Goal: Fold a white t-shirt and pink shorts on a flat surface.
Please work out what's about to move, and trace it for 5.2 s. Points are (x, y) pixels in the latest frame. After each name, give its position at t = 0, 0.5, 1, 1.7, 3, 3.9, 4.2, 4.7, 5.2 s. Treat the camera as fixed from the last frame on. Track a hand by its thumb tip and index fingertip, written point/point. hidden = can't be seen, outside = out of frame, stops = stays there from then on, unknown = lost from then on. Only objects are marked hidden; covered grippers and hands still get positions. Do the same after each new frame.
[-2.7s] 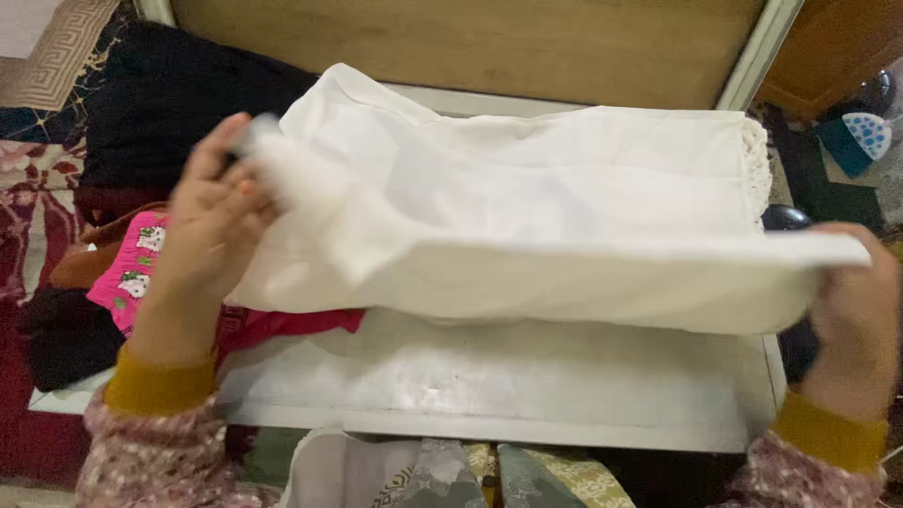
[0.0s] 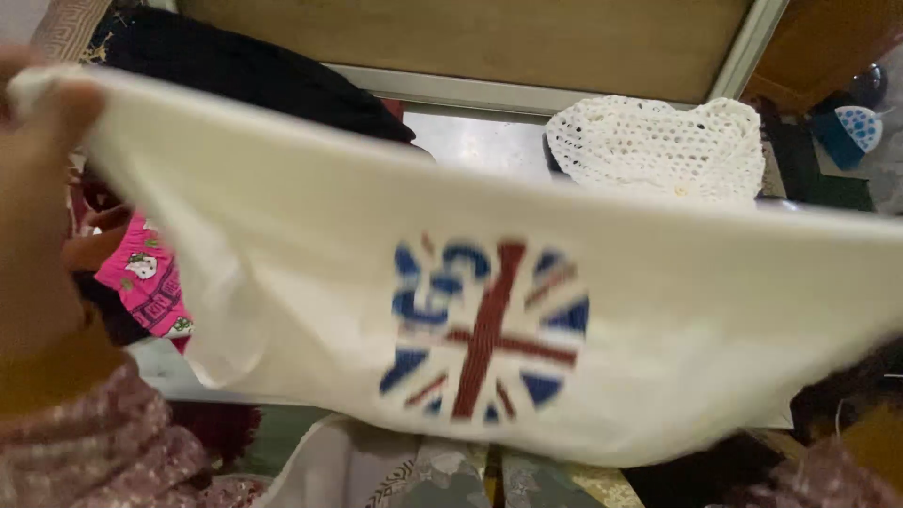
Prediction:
white t-shirt with flag print: (459, 289) (477, 232) (500, 161) (486, 252) (489, 239) (496, 243) (495, 243) (496, 237) (500, 238)

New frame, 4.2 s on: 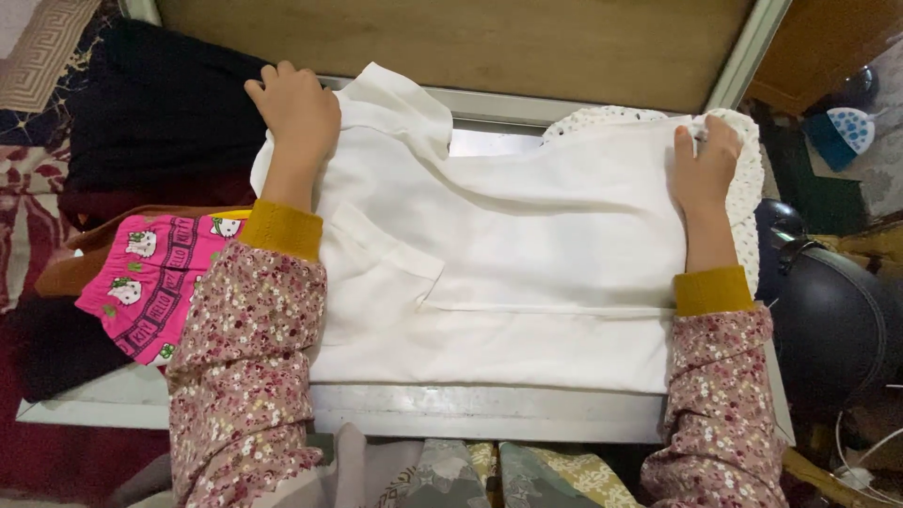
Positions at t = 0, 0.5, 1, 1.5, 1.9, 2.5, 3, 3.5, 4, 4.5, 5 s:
left hand: (325, 88)/(310, 88) (286, 35)/(284, 45) (302, 66)/(303, 63) (297, 53)/(297, 47) (301, 57)/(304, 52) (330, 74)/(315, 72) (330, 76)/(319, 74) (331, 77)/(317, 78) (303, 51)/(312, 39) (325, 89)/(321, 70) (320, 76)/(324, 72)
right hand: (681, 131)/(698, 121) (724, 127)/(726, 132) (738, 126)/(741, 128) (741, 125)/(743, 127) (740, 126)/(743, 126) (739, 127)/(741, 128) (737, 128)/(742, 128) (737, 129)/(742, 128) (735, 131)/(741, 129) (756, 127)/(765, 124) (740, 128)/(745, 131)

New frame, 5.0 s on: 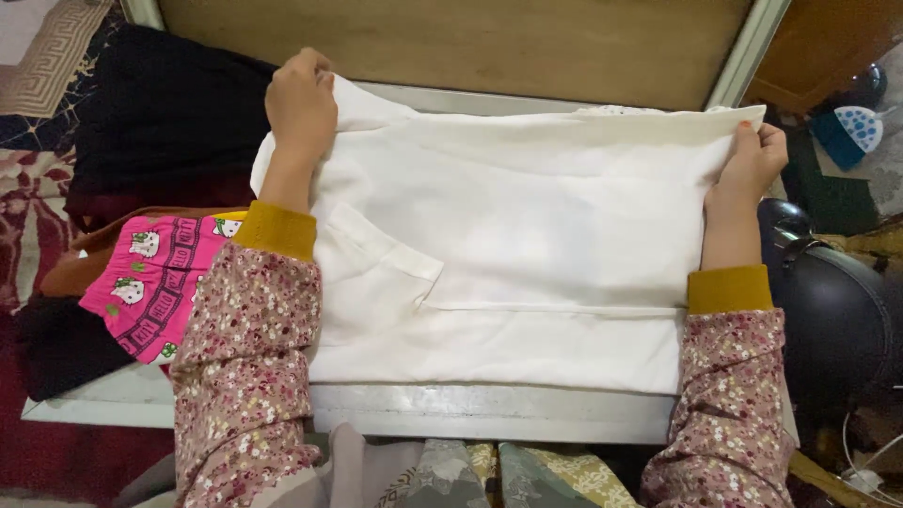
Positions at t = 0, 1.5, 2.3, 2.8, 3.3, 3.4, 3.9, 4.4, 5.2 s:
left hand: (322, 76)/(326, 72) (314, 91)/(332, 74) (317, 92)/(332, 81) (319, 94)/(333, 91) (318, 92)/(331, 92) (316, 89)/(332, 88) (312, 84)/(333, 63) (340, 99)/(340, 83) (329, 58)/(324, 34)
right hand: (744, 125)/(750, 128) (742, 124)/(748, 124) (742, 125)/(748, 124) (742, 125)/(748, 125) (740, 123)/(745, 124) (740, 123)/(746, 124) (739, 125)/(745, 125) (741, 125)/(747, 125) (758, 123)/(767, 122)

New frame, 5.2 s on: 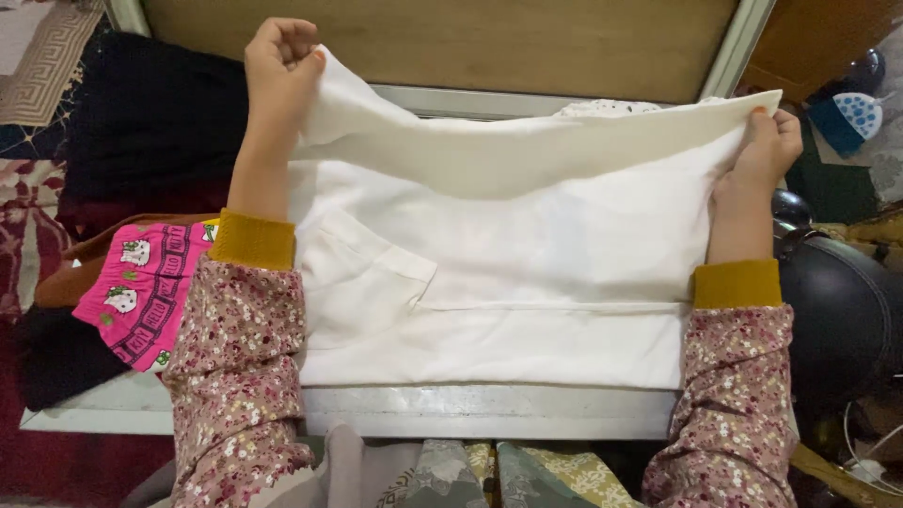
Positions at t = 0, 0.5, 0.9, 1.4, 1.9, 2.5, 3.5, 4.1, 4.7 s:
white t-shirt with flag print: (497, 247) (500, 237) (500, 237) (499, 237) (499, 247) (499, 236) (490, 281) stops
left hand: (318, 54)/(311, 30) (286, 43)/(283, 16) (283, 37)/(281, 17) (290, 54)/(278, 27) (320, 44)/(321, 46) (276, 20)/(262, 2) (271, 241)/(247, 215) (224, 178)/(213, 159) (185, 144)/(200, 137)
right hand: (756, 110)/(765, 109) (784, 95)/(797, 94) (793, 96)/(801, 99) (779, 107)/(786, 118) (776, 118)/(782, 117) (784, 112)/(784, 113) (748, 254)/(764, 232) (739, 191)/(738, 181) (718, 225)/(741, 173)

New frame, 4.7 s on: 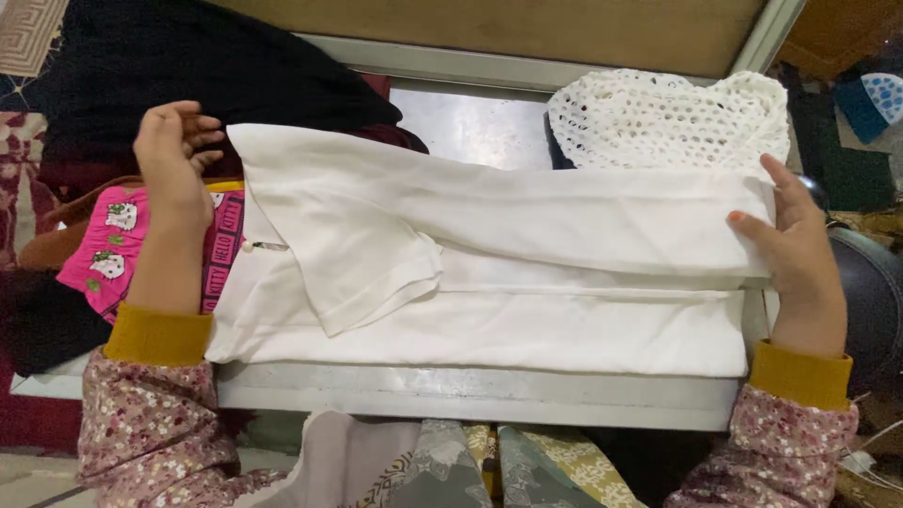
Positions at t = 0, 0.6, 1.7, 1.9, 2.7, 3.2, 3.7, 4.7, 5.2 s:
left hand: (177, 114)/(193, 107) (230, 136)/(212, 113) (393, 245)/(393, 172) (393, 245)/(392, 172) (396, 245)/(390, 176) (390, 250)/(388, 176) stops
right hand: (736, 215)/(764, 160) (763, 210)/(799, 172) (710, 224)/(727, 188) (714, 226)/(744, 202) (640, 228)/(644, 186) (666, 228)/(667, 186) (661, 230)/(666, 191) (655, 232)/(663, 194) (666, 234)/(674, 189)

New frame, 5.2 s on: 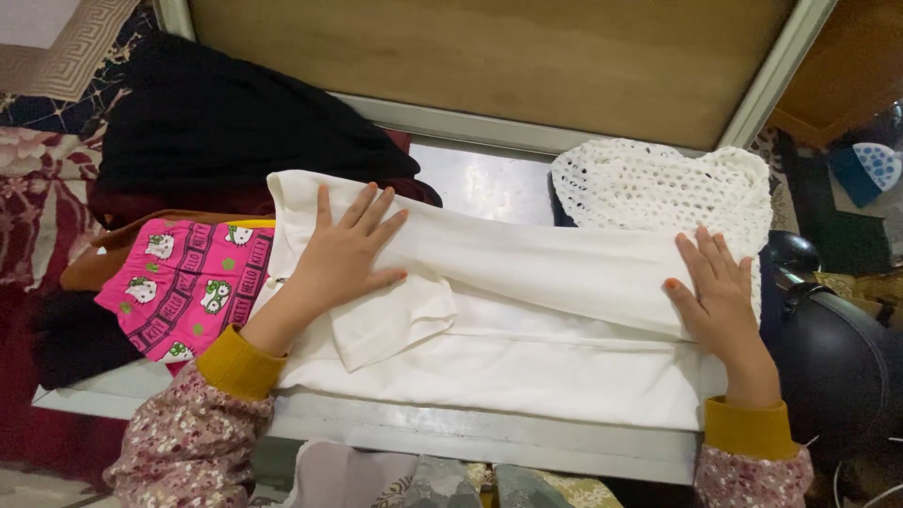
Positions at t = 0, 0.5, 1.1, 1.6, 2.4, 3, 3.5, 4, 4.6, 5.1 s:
right hand: (671, 283)/(678, 241) (677, 278)/(691, 236) (650, 285)/(652, 242) (696, 271)/(710, 233) (724, 268)/(757, 221) (699, 268)/(713, 233) (723, 263)/(742, 234) (723, 263)/(753, 220) (714, 266)/(731, 233) (731, 262)/(760, 236)

